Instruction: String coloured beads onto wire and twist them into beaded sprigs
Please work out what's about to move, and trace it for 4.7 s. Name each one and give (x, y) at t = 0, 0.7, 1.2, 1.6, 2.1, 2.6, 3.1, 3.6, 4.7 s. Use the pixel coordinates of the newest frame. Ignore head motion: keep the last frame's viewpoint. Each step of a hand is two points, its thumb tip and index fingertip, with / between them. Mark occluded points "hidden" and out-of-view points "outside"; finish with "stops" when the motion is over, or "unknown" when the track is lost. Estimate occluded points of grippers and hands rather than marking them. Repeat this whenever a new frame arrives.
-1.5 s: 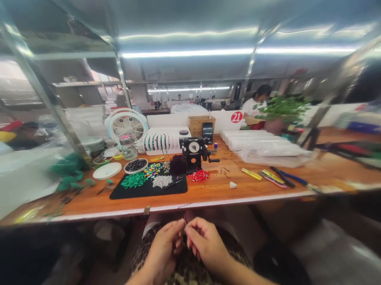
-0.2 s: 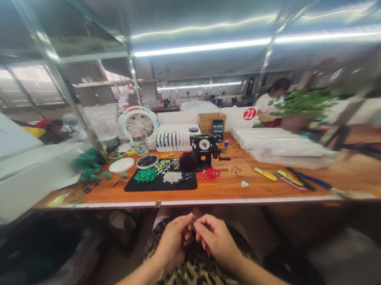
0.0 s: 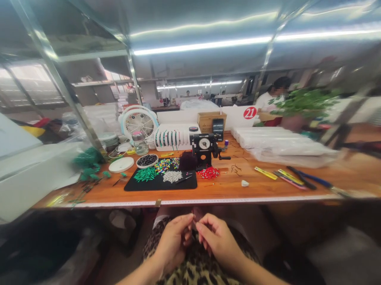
thin dark brown wire: (194, 218) (193, 212) (194, 208) (194, 201) (193, 209) (190, 206) (190, 210) (189, 211) (185, 213)
left hand: (194, 215)/(191, 229) (191, 210)/(187, 224) (194, 213)/(192, 221) (195, 205)/(191, 215) (193, 210)/(189, 221) (194, 212)/(191, 224) (195, 214)/(191, 225) (194, 215)/(190, 229) (193, 216)/(190, 231)
right hand: (196, 222)/(200, 233) (193, 217)/(196, 227) (197, 217)/(198, 229) (197, 214)/(199, 224) (197, 218)/(201, 229) (194, 213)/(196, 225) (194, 216)/(199, 229) (192, 220)/(198, 232) (188, 218)/(193, 230)

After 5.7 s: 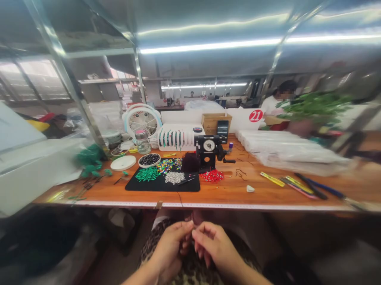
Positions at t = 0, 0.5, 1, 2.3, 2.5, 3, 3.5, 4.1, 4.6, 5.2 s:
thin dark brown wire: (192, 222) (185, 218) (186, 220) (187, 222) (187, 223) (185, 222) (217, 208) (238, 198) (211, 206) (201, 206)
left hand: (195, 221)/(189, 237) (192, 224)/(187, 239) (192, 224)/(186, 238) (193, 227)/(189, 240) (193, 227)/(188, 240) (195, 234)/(193, 243) (216, 223)/(215, 228) (215, 182)/(217, 185) (205, 218)/(197, 213) (196, 218)/(201, 225)
right hand: (191, 228)/(196, 241) (187, 224)/(193, 241) (188, 228)/(194, 244) (188, 232)/(196, 246) (188, 232)/(195, 246) (190, 231)/(194, 234) (218, 213)/(222, 223) (229, 204)/(234, 216) (204, 219)/(210, 226) (200, 214)/(203, 224)

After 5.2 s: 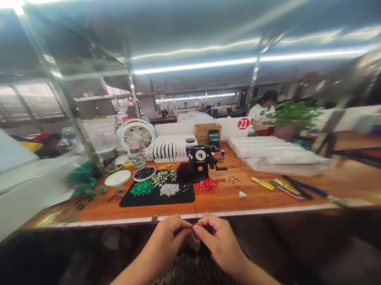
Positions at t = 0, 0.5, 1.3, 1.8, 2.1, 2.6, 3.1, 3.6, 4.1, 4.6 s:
thin dark brown wire: (196, 217) (202, 213) (200, 215) (200, 216) (200, 216) (202, 217) (201, 216) (197, 211) (191, 211) (195, 207)
short brown thread piece: (235, 179) (235, 179) (235, 179) (235, 179) (235, 179) (235, 179) (235, 179) (235, 179) (232, 177) (228, 175)
left hand: (192, 230)/(196, 237) (192, 222)/(191, 230) (195, 224)/(198, 229) (197, 229)/(197, 233) (197, 231)/(197, 234) (198, 232)/(197, 239) (197, 232)/(196, 236) (195, 225)/(193, 228) (192, 223)/(186, 227) (198, 215)/(193, 220)
right hand: (196, 226)/(199, 236) (197, 221)/(201, 231) (197, 220)/(200, 230) (196, 222)/(198, 230) (196, 221)/(198, 232) (195, 225)/(196, 235) (194, 223)/(195, 236) (198, 214)/(193, 223) (227, 191)/(224, 190) (236, 170)/(232, 170)

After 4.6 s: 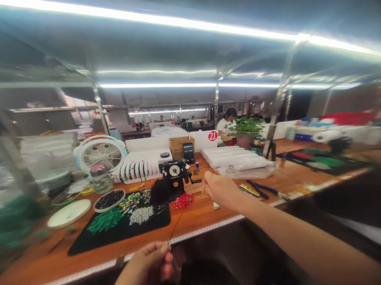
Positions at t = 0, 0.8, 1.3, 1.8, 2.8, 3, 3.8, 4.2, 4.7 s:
thin dark brown wire: (171, 237) (181, 223) (178, 222) (174, 223) (174, 201) (174, 204) (174, 221) (177, 224) (175, 220)
left hand: (175, 247)/(170, 255) (183, 227)/(181, 231) (179, 227)/(177, 229) (177, 227)/(177, 234) (168, 214)/(174, 217) (168, 213)/(180, 212) (171, 215)/(173, 216) (172, 217)/(173, 218) (173, 216)/(171, 221)
right hand: (209, 186)/(207, 186) (185, 253)/(184, 266) (179, 217)/(178, 227) (177, 219)/(175, 227) (172, 200)/(170, 204) (171, 199)/(168, 202) (174, 224)/(176, 229) (177, 223)/(176, 227) (180, 227)/(176, 233)

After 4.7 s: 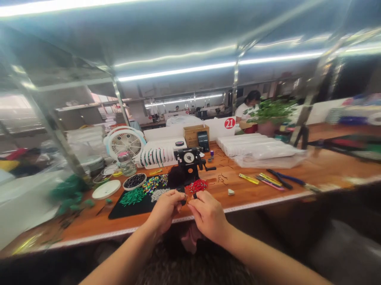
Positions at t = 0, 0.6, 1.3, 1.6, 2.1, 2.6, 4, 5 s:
thin dark brown wire: (188, 199) hidden hidden (182, 192) (181, 195) (180, 198) hidden (181, 192)
left hand: (186, 196)/(184, 200) (184, 201)/(189, 203) (179, 200)/(186, 202) (182, 197)/(181, 201) (175, 200)/(182, 202) (177, 194)/(178, 201) (180, 194)/(186, 196) (183, 191)/(180, 195)
right hand: (192, 205)/(189, 210) (186, 184)/(184, 189) (185, 187)/(180, 191) (185, 184)/(185, 187) (182, 190)/(177, 195) (180, 203)/(181, 209) (180, 185)/(180, 189) (185, 192)/(182, 198)

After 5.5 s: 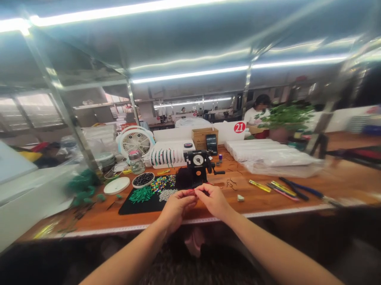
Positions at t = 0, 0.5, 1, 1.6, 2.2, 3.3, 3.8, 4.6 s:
left hand: (197, 197)/(193, 193) (193, 192)/(192, 192) (195, 192)/(193, 194) (195, 193)/(194, 195) (191, 200)/(196, 198) (192, 193)/(191, 196) (189, 191)/(189, 191) (193, 185)/(195, 195)
right hand: (197, 191)/(194, 195) (196, 193)/(193, 196) (198, 196)/(198, 201) (199, 197)/(201, 200) (199, 195)/(201, 198) (198, 199)/(197, 204) stops

